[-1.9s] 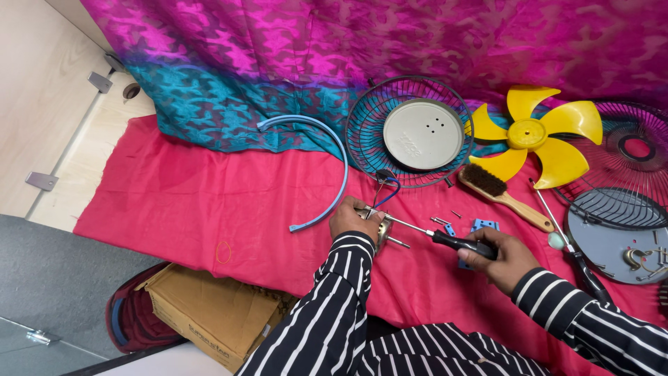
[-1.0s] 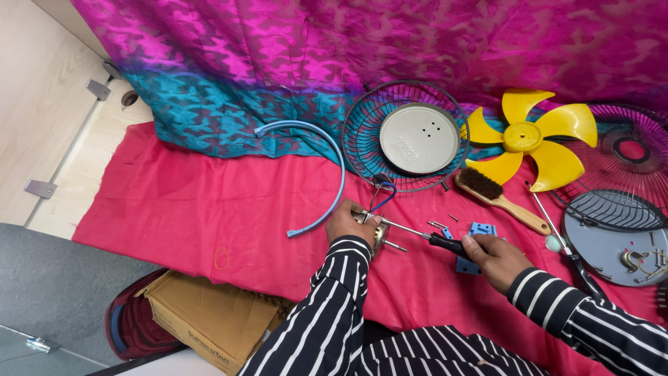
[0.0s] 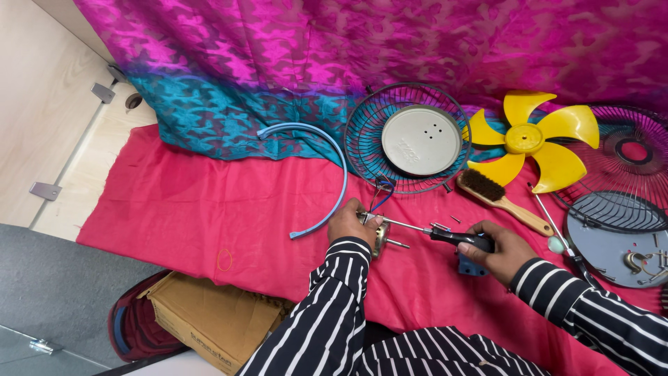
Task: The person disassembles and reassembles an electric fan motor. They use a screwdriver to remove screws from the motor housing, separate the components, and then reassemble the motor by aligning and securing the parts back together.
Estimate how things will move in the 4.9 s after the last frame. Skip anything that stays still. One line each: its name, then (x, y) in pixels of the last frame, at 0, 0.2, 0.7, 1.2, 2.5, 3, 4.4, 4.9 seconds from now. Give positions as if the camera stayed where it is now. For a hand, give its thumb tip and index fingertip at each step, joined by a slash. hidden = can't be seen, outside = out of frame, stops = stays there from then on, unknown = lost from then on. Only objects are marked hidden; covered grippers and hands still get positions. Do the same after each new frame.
right hand: (462, 249)/(469, 241) (463, 243)/(470, 238) (457, 249)/(463, 252) (457, 249)/(462, 254) (460, 242)/(462, 243) (453, 249)/(459, 245) (457, 234)/(465, 248) (452, 242)/(463, 247)

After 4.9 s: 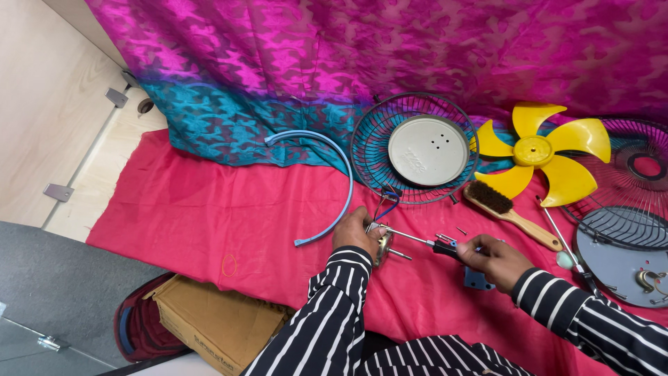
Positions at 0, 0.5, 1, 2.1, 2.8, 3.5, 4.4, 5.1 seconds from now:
right hand: (460, 254)/(471, 259) (460, 256)/(467, 256) (456, 255)/(465, 256) (450, 248)/(463, 261) (447, 266)/(459, 270) (450, 263)/(458, 265) (452, 248)/(456, 266) (441, 265)/(452, 272)

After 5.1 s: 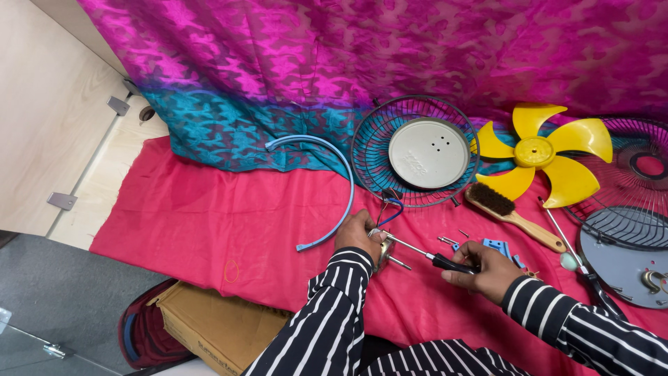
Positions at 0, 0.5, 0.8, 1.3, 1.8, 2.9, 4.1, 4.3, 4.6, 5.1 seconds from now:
right hand: (444, 268)/(456, 274) (448, 258)/(452, 282) (447, 275)/(456, 274) (447, 265)/(451, 282) (453, 265)/(452, 265) (446, 263)/(453, 278) (446, 270)/(456, 272) (450, 272)/(455, 270) (451, 256)/(453, 273) (447, 271)/(454, 280)

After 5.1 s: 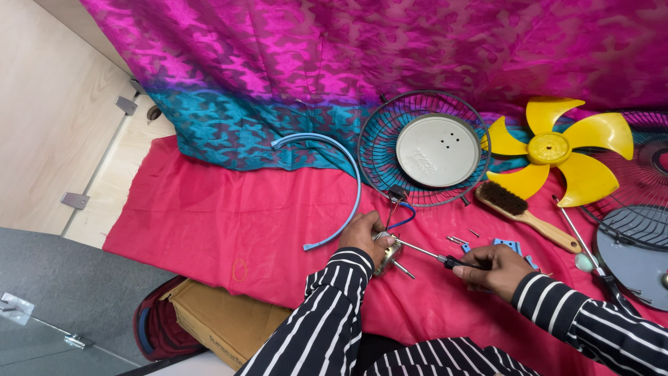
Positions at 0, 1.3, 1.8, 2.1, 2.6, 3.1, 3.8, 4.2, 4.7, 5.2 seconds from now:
black-handled screwdriver: (447, 261) (517, 230) (523, 232) stops
metal fan motor: (384, 253) (395, 240) (437, 243) (440, 241) (429, 252) (447, 267) (464, 252) (463, 252) (453, 237) (473, 240)
left hand: (392, 240)/(380, 230) (409, 250)/(387, 217) (446, 275)/(416, 190) (411, 222)/(420, 228) (421, 220)/(428, 243) (430, 210)/(423, 232) (446, 219)/(435, 212) (434, 205)/(422, 186) (431, 175)/(411, 171) (435, 174)/(435, 191)
right hand: (457, 270)/(463, 279) (524, 245)/(530, 236) (439, 255)/(441, 222) (447, 261)/(446, 215) (440, 257)/(443, 231) (459, 273)/(456, 236) (459, 269)/(466, 219) (463, 266)/(461, 219) (472, 257)/(457, 199) (499, 264)/(489, 199)

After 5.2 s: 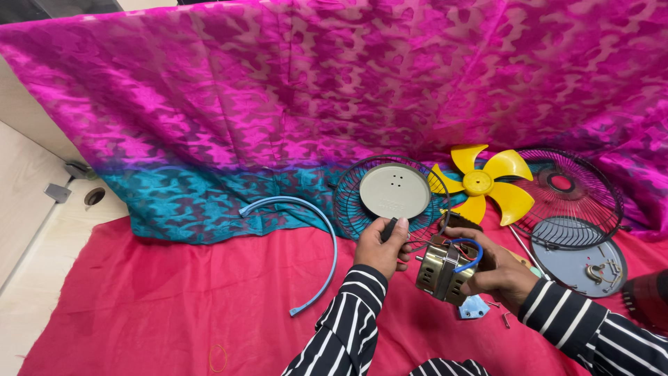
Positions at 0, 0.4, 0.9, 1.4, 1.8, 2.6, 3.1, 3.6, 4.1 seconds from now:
metal fan motor: (446, 269) (458, 274) (467, 282) (460, 281) (453, 276) (419, 278) (425, 265) (417, 273) (423, 271)
left hand: (404, 219)/(405, 233) (420, 231)/(432, 241) (429, 241)/(437, 255) (470, 266)/(451, 250) (470, 267)/(423, 227) (439, 276)/(406, 247) (443, 288)/(413, 238) (423, 271)/(410, 247) (400, 253)/(406, 263)
right hand: (471, 285)/(448, 234) (488, 294)/(461, 237) (504, 297)/(466, 256) (481, 281)/(458, 266) (477, 282)/(451, 248) (444, 269)/(434, 274) (452, 267)/(441, 268) (441, 268)/(432, 260) (445, 271)/(434, 259)

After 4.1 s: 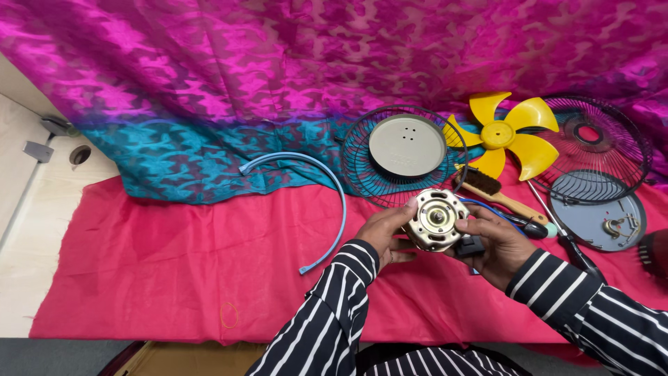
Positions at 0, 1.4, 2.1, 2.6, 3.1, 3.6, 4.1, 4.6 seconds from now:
metal fan motor: (436, 221) (438, 213) (451, 233) (507, 219) (507, 215) (484, 209) (490, 220) (482, 230)
round beige base plate: (407, 146) (407, 146) (407, 146) (407, 146) (406, 137) (289, 153) (289, 199) (289, 199)
left hand: (413, 203)/(417, 214) (444, 233)/(422, 186) (422, 211)/(420, 195) (415, 212)/(398, 205) (398, 176)/(401, 165) (306, 178)/(302, 177) (398, 224)/(379, 195) (390, 189)/(401, 174)
right hand: (462, 221)/(449, 210) (452, 243)/(445, 186) (468, 227)/(459, 223) (532, 207)/(516, 215) (532, 201)/(514, 212) (506, 196)/(490, 206) (510, 207)/(494, 208) (500, 216)/(483, 221)

